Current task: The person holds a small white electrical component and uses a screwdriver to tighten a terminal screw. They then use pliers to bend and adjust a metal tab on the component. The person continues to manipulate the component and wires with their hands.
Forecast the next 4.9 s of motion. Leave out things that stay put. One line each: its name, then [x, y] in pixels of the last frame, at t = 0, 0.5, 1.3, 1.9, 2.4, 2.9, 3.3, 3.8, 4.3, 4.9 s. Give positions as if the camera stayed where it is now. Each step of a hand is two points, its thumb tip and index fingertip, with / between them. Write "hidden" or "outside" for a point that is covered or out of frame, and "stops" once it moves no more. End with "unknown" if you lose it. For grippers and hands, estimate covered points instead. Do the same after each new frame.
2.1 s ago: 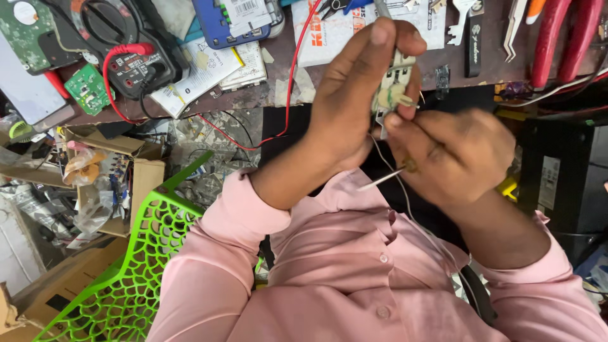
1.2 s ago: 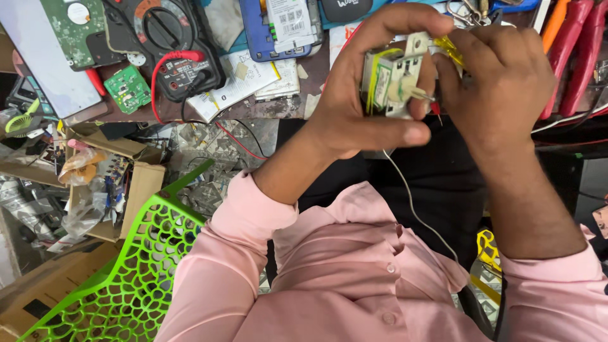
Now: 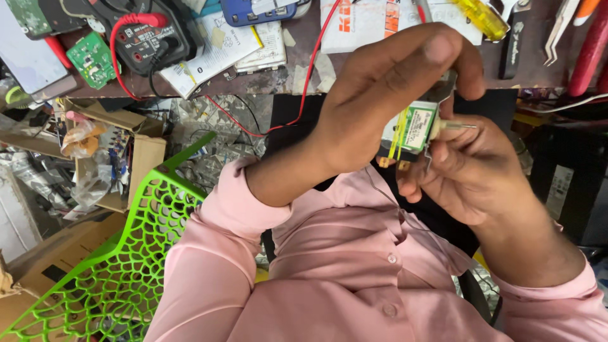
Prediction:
small white thermostat component with yellow band and wire: [416, 128] [450, 134] [450, 156] [520, 129] [513, 143] [498, 146] [522, 138] [415, 10] [573, 105] [526, 102]
left hand: [436, 51]/[462, 92] [503, 131]/[516, 103] [498, 154]/[522, 151] [478, 150]/[574, 67] [497, 159]/[547, 80] [481, 155]/[521, 87] [513, 142]/[563, 58] [406, 23]/outside [485, 129]/[563, 77] [509, 114]/[479, 89]
right hand: [450, 149]/[412, 147] [461, 175]/[446, 173] [447, 192]/[443, 182] [526, 159]/[521, 117] [482, 189]/[526, 121] [476, 198]/[510, 140] [482, 181]/[531, 133] [537, 87]/[578, 5] [557, 118]/[595, 45] [567, 107]/[559, 88]

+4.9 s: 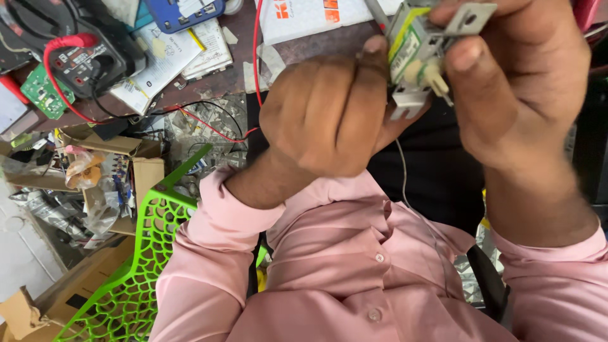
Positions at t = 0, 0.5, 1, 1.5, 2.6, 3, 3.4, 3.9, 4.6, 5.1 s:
small white thermostat component with yellow band and wire: [423, 55] [421, 48] [427, 50] [419, 52] [448, 47] [382, 72] [318, 34] [374, 116] [413, 162] [401, 180]
left hand: [408, 72]/[366, 49] [421, 76]/[380, 53] [421, 79]/[376, 57] [417, 86]/[374, 64] [455, 148]/[386, 81] [404, 125]/[389, 36] [325, 54]/outside [338, 167]/[343, 114] [388, 231]/[377, 192] [391, 214]/[400, 126]
right hand: [464, 52]/[462, 33] [462, 30]/[451, 59] [478, 22]/[465, 45] [470, 20]/[455, 72] [487, 52]/outside [404, 93]/outside [492, 241]/[512, 179] [520, 241]/[552, 200] [513, 247]/[460, 62] [421, 244]/[466, 108]

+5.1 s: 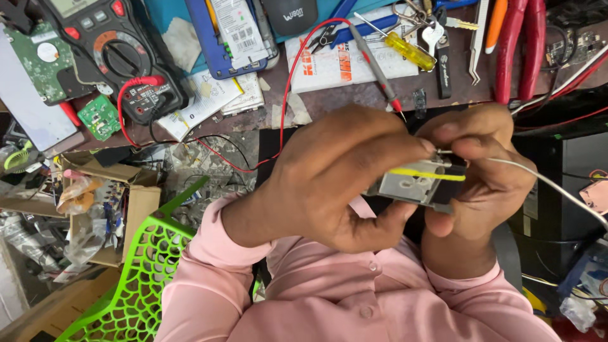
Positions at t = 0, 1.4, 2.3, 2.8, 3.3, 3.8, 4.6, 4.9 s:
small white thermostat component with yellow band and wire: [418, 182] [391, 154] [396, 141] [400, 136] [411, 133] [407, 130] [442, 181] [445, 177]
left hand: [414, 203]/[421, 143] [400, 166]/[386, 122] [392, 156]/[395, 115] [387, 132]/[394, 113] [389, 120]/[399, 101] [374, 97]/[405, 129] [380, 172]/[426, 157] [390, 185]/[426, 154]
right hand: [432, 231]/[456, 139] [464, 194]/[424, 107] [451, 167]/[431, 109] [456, 147]/[422, 114] [467, 143]/[428, 130] [446, 158]/[426, 123] [462, 201]/[470, 155] [462, 198]/[470, 152]

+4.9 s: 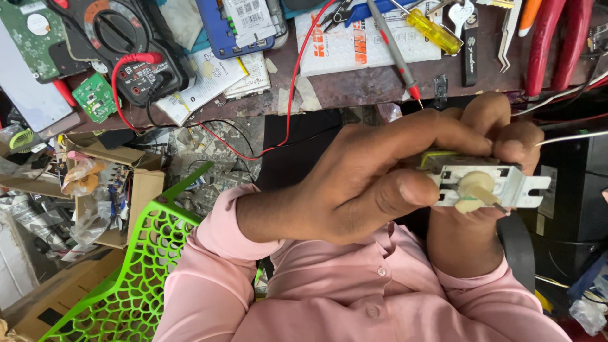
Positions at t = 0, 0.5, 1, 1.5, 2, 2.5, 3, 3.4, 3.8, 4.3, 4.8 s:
small white thermostat component with yellow band and wire: [477, 182] [456, 158] [465, 148] [473, 141] [464, 139] [488, 147] [490, 139] [496, 143] [493, 140] [489, 136] [466, 116]
left hand: [414, 194]/[458, 154] [463, 199]/[464, 111] [444, 174]/[451, 130] [449, 134]/[456, 124] [466, 181]/[469, 115] [488, 193]/[469, 136] [482, 167]/[472, 130] [464, 169]/[480, 134] [428, 132]/[433, 131] [457, 146]/[444, 133] [434, 133]/[420, 107]
right hand: [490, 204]/[506, 152] [495, 194]/[484, 130] [449, 173]/[470, 132] [460, 165]/[496, 160] [471, 160]/[457, 115] [502, 168]/[492, 122] [483, 147]/[497, 117] [479, 139]/[494, 118] [499, 166]/[492, 114] [488, 153]/[496, 106] [475, 139]/[469, 93]

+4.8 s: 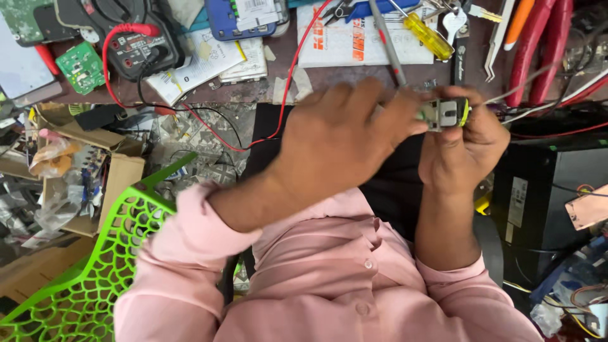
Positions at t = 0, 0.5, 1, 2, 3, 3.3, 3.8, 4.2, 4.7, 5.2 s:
small white thermostat component with yellow band and wire: [445, 113] [455, 122] [454, 110] [454, 135] [447, 146] [442, 149] [460, 158] [457, 159] [434, 137] [448, 129]
left hand: [415, 125]/[404, 99] [415, 142]/[420, 121] [438, 104]/[417, 141] [460, 162]/[437, 122] [457, 171]/[433, 128] [457, 172]/[451, 118] [449, 175]/[448, 140] [475, 185]/[454, 133] [439, 149]/[412, 131] [453, 163]/[441, 117]
right hand: [451, 136]/[448, 95] [467, 140]/[447, 101] [462, 134]/[450, 95] [473, 145]/[458, 109] [470, 160]/[448, 117] [467, 159]/[445, 120] [455, 180]/[459, 132] [461, 158]/[451, 131] [439, 161]/[435, 124] [476, 145]/[439, 120]

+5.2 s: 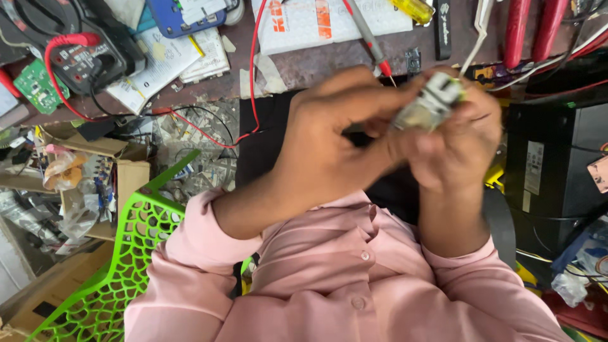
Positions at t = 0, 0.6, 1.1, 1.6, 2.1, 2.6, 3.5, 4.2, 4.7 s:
small white thermostat component with yellow band and wire: [429, 103] [461, 167] [433, 192] [429, 204] [427, 206] [433, 214] [427, 146] [447, 159] [456, 146]
left hand: [433, 144]/[415, 91] [401, 170]/[460, 140] [415, 172]/[472, 142] [417, 191]/[465, 163] [410, 182]/[459, 154] [423, 264]/[487, 169] [433, 159]/[425, 105] [435, 171]/[420, 104] [422, 132]/[433, 88]
right hand: [464, 117]/[424, 91] [494, 151]/[436, 135] [471, 169]/[432, 134] [471, 178]/[445, 128] [465, 179]/[455, 117] [451, 166]/[453, 96] [449, 151]/[487, 74] [421, 189]/[465, 124] [416, 179]/[455, 128]

